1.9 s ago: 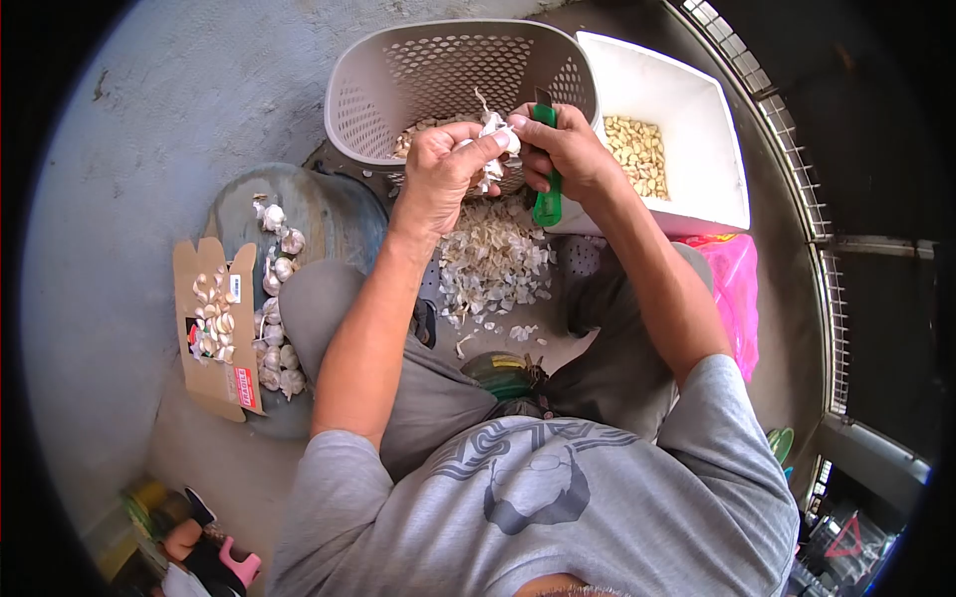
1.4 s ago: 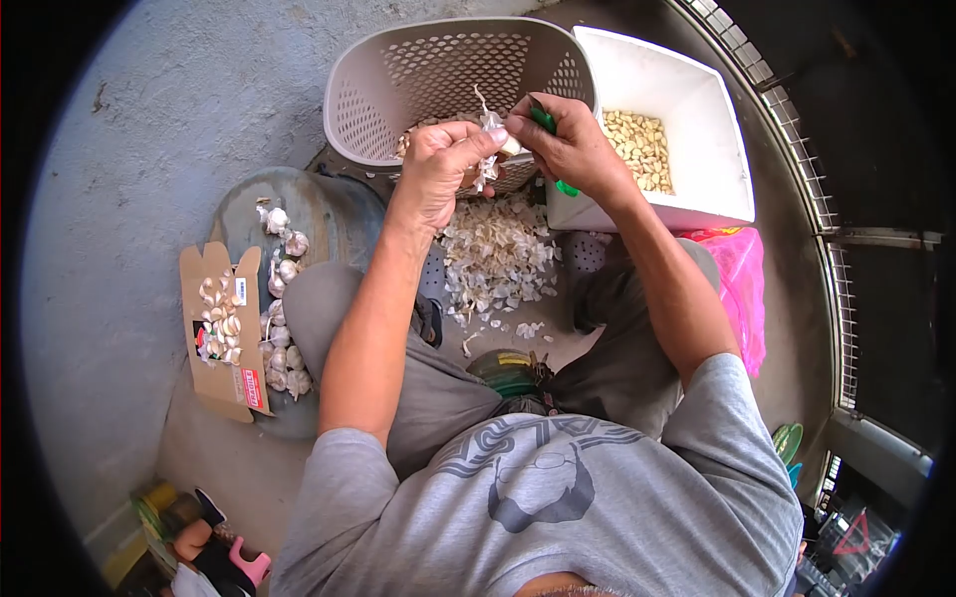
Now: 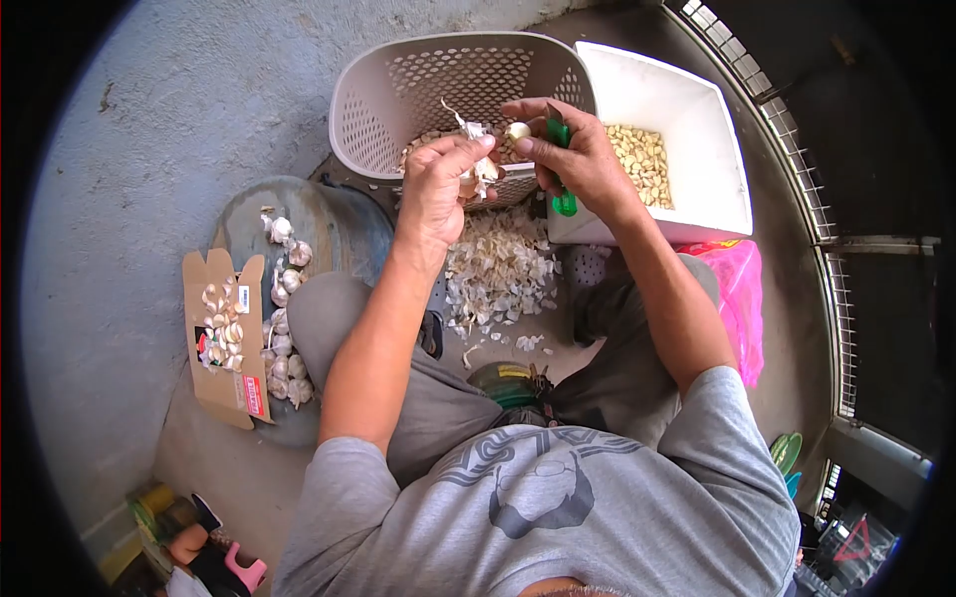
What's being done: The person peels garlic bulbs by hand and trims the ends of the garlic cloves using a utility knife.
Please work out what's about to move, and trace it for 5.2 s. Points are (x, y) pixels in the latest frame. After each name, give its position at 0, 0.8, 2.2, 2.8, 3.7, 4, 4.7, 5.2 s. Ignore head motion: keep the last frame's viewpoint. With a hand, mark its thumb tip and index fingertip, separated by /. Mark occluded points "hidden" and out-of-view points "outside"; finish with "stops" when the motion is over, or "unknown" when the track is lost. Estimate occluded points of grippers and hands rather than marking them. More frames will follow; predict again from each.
green utility knife: (560, 158) (543, 173) (548, 165) (566, 156) (555, 168) (552, 169) (553, 170) (571, 156)
garlic bulb: (478, 161) (476, 166) (482, 156) (487, 159) (501, 166) (493, 168) stops
pale garlic clove: (517, 133) (501, 149) (506, 141) (513, 148) hidden hidden hidden hidden
left hand: (485, 135)/(493, 147) (484, 147)/(491, 147) (506, 161)/(504, 171) (506, 158)/(509, 161) (508, 165)/(514, 176) (506, 166)/(510, 168) (491, 161)/(502, 155) (500, 164)/(507, 167)
right hand: (516, 143)/(509, 119) (501, 151)/(492, 145) (510, 139)/(508, 134) (518, 137)/(528, 138) (515, 128)/(511, 144) (508, 141)/(510, 159) (511, 142)/(507, 147) (556, 101)/(535, 104)

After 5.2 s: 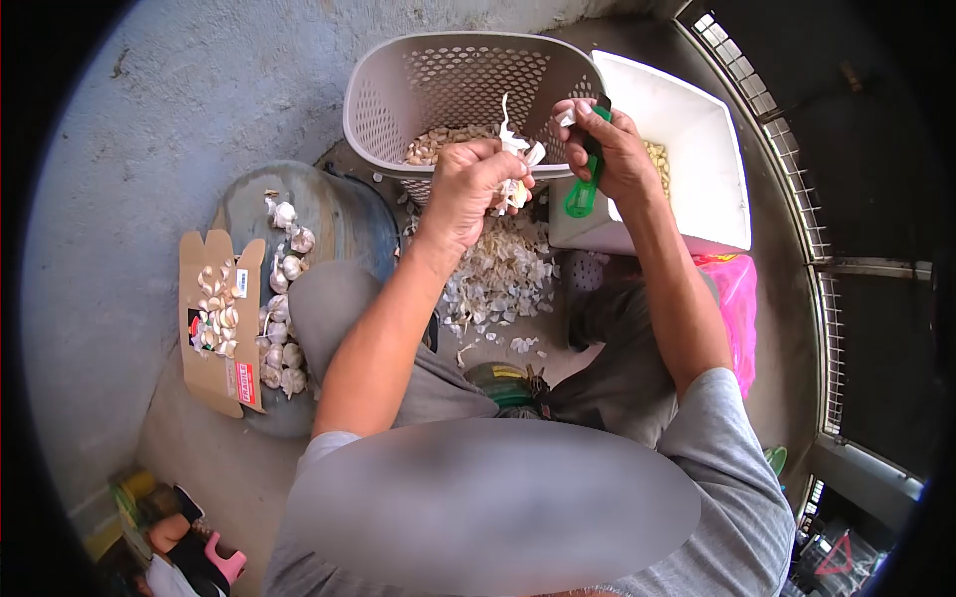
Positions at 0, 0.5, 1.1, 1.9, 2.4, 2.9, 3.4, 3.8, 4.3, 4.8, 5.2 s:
green utility knife: (589, 161) (580, 169) (571, 177) (533, 173) (553, 152) (559, 176) (564, 171) (568, 171) (571, 155) (555, 183) (556, 197)
garlic bulb: (514, 169) (503, 161) (502, 161) (486, 167) (499, 163) (499, 157) (488, 149) (491, 149) (496, 161) (496, 174) (485, 177)
pale garlic clove: (568, 116) (538, 137) hidden hidden hidden hidden hidden hidden hidden hidden hidden
left hand: (523, 163)/(528, 167) (535, 156)/(526, 166) (518, 139)/(516, 148) (488, 138)/(488, 133) (510, 140)/(511, 145) (508, 146)/(513, 153) (503, 148)/(501, 161) (514, 148)/(511, 161) (504, 126)/(512, 145) (486, 122)/(508, 148) (472, 112)/(505, 151)
right hand: (579, 106)/(558, 108) (548, 132)/(534, 127) (533, 141)/(526, 142) (501, 174)/(500, 149) (518, 155)/(522, 142) (523, 140)/(533, 153) (532, 136)/(539, 146) (525, 145)/(530, 138) (524, 131)/(528, 109) (507, 178)/(514, 176) (529, 220)/(543, 202)

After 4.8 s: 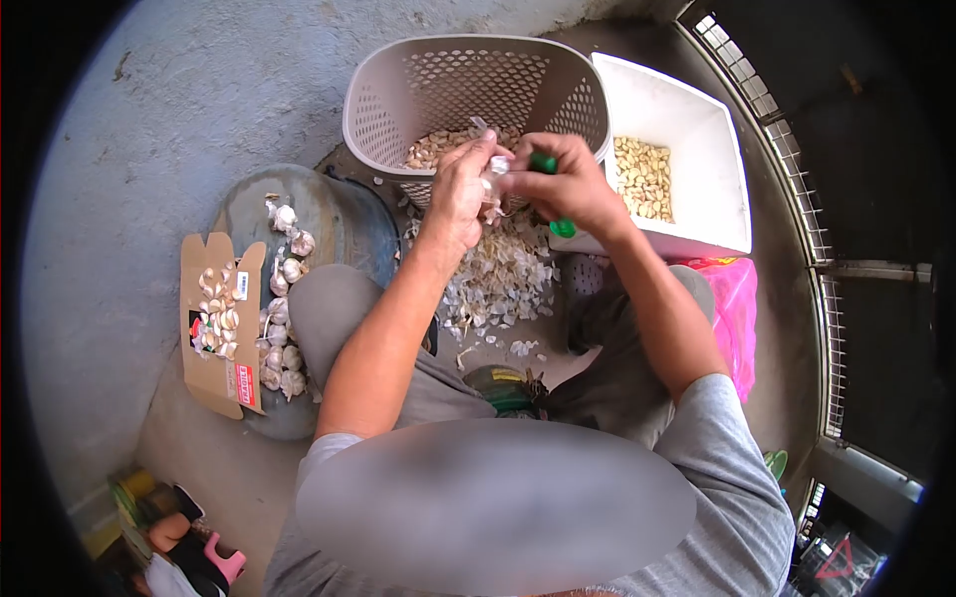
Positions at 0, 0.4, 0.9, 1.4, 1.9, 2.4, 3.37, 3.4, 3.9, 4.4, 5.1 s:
green utility knife: (551, 188) (553, 201) (537, 225) (538, 207) (544, 231) (587, 183) (557, 193) (556, 194) (548, 179) (543, 174) (558, 209)
garlic bulb: (493, 179) (482, 182) (483, 178) (474, 170) (486, 196) (500, 202) (511, 178) (508, 179) (506, 167) (510, 161) (510, 158)
left hand: (483, 127)/(505, 153) (469, 116)/(502, 155) (463, 114)/(501, 154) (444, 110)/(481, 145) (505, 147)/(505, 175) (516, 160)/(525, 181) (491, 130)/(521, 163) (485, 129)/(520, 163) (474, 126)/(518, 159) (493, 135)/(512, 152) (493, 123)/(512, 149)
right hand: (503, 183)/(511, 181) (526, 225)/(541, 207) (512, 244)/(528, 234) (508, 228)/(516, 224) (526, 269)/(532, 259) (543, 195)/(543, 176) (511, 163)/(519, 166) (511, 162)/(519, 166) (505, 182)/(515, 142) (505, 176)/(512, 141) (517, 141)/(513, 143)

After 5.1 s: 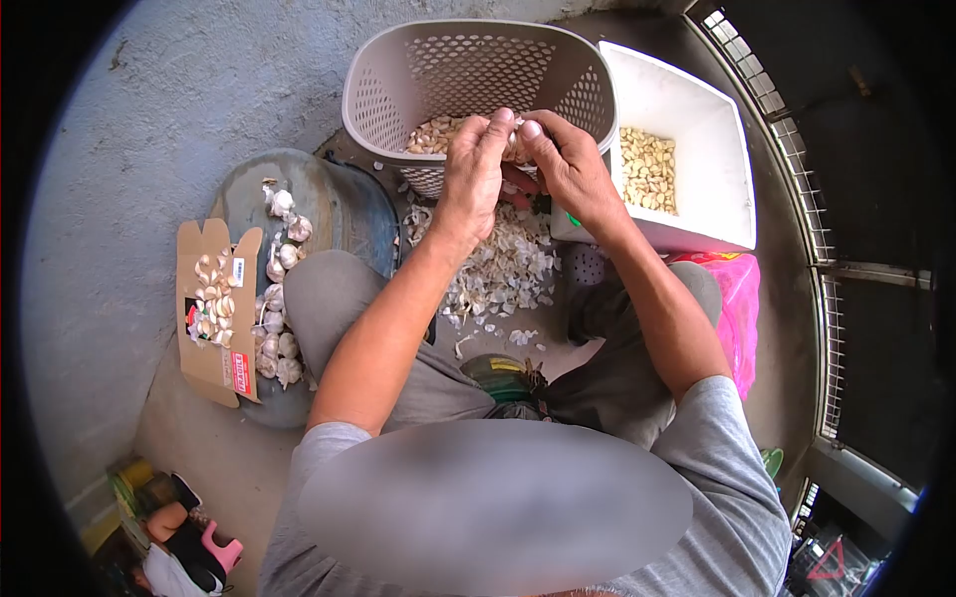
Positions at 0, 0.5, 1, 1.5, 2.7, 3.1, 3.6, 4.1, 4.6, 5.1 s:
green utility knife: (563, 197) (567, 188) (571, 179) (580, 199) (580, 198) (578, 187) (594, 195) (579, 199) (598, 199) (590, 204)
garlic bulb: (514, 143) (501, 157) (503, 154) (492, 161) (523, 161) (516, 160) (526, 185) (516, 183) (514, 183) (523, 179)
left hand: (498, 107)/(516, 134) (479, 107)/(499, 156) (483, 105)/(511, 139) (536, 145)/(527, 162) (531, 145)/(536, 161) (515, 142)/(521, 160) (547, 165)/(528, 183) (530, 144)/(529, 154) (529, 147)/(532, 149) (537, 140)/(540, 142)
right hand: (522, 125)/(518, 128) (494, 159)/(520, 157) (544, 120)/(532, 129) (534, 125)/(530, 146) (554, 116)/(531, 128) (539, 132)/(532, 130) (559, 124)/(544, 146) (543, 125)/(533, 141) (548, 128)/(546, 155) (537, 132)/(542, 166)

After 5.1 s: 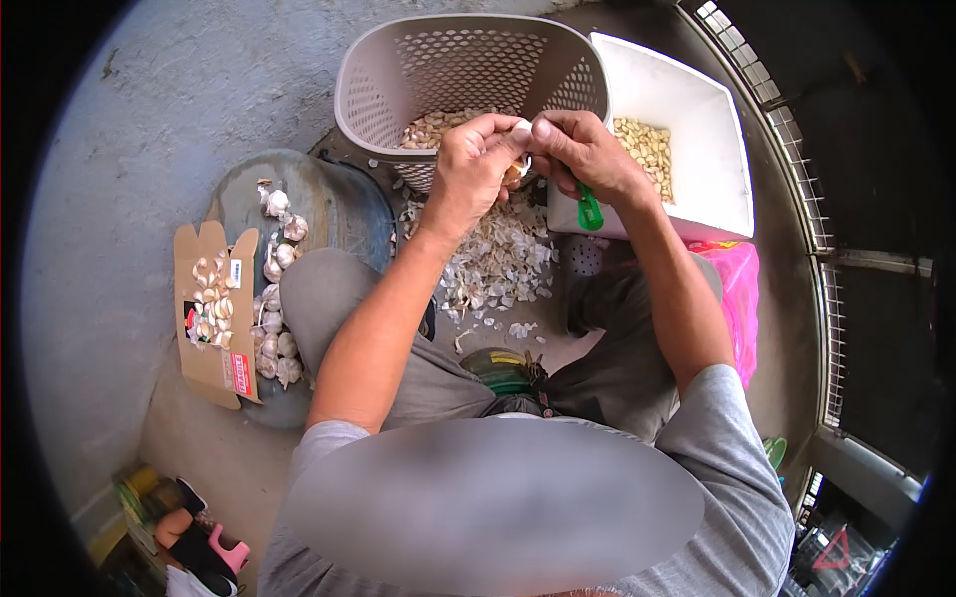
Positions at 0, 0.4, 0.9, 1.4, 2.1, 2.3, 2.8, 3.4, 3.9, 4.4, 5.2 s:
green utility knife: (584, 194) (565, 199) (550, 193) (557, 182) (568, 166) (567, 167) (574, 164) (581, 160) (571, 168) (584, 173) (579, 175)
garlic bulb: (515, 170) (506, 158) (497, 150) (494, 147) (499, 169) (505, 169) (495, 173) (508, 181) stops
left hand: (528, 131)/(532, 133) (504, 122)/(514, 131) (494, 109)/(504, 121) (485, 102)/(500, 119) (506, 113)/(520, 130) (511, 114)/(524, 130) (492, 114)/(507, 128) (514, 120)/(528, 142) (513, 125)/(524, 138) (511, 121)/(524, 138) (517, 125)/(523, 118)
right hand: (528, 123)/(534, 157) (502, 124)/(519, 150) (508, 109)/(511, 143) (489, 153)/(496, 113) (522, 127)/(538, 138) (526, 122)/(538, 137) (508, 173)/(516, 166) (527, 139)/(526, 120) (549, 104)/(540, 114) (522, 148)/(521, 133) (532, 118)/(525, 123)

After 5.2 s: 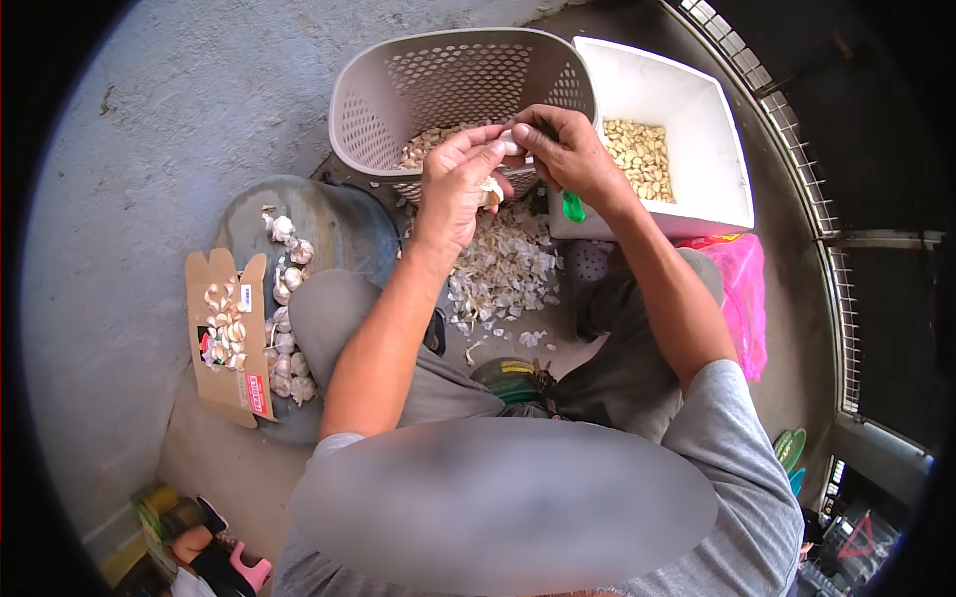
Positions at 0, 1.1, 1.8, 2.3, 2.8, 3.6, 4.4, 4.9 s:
green utility knife: (566, 182) (524, 188) (522, 140) (516, 138) (513, 143) (512, 148) (511, 153) (516, 155)
garlic bulb: (490, 193) (464, 178) (484, 185) (481, 182) hidden hidden hidden hidden
white garlic clove: (509, 142) (475, 134) (491, 131) (490, 130) (493, 136) (497, 150) stops
left hand: (500, 139)/(507, 131) (455, 125)/(473, 125) (499, 138)/(497, 118) (501, 143)/(494, 119) (506, 147)/(500, 124) (502, 157)/(501, 138) (501, 159)/(497, 146) (509, 161)/(501, 143)
right hand: (514, 130)/(510, 136) (509, 136)/(494, 148) (515, 141)/(509, 122) (519, 146)/(512, 124) (521, 152)/(517, 138) (521, 158)/(520, 148) (529, 165)/(521, 151) (528, 162)/(522, 150)

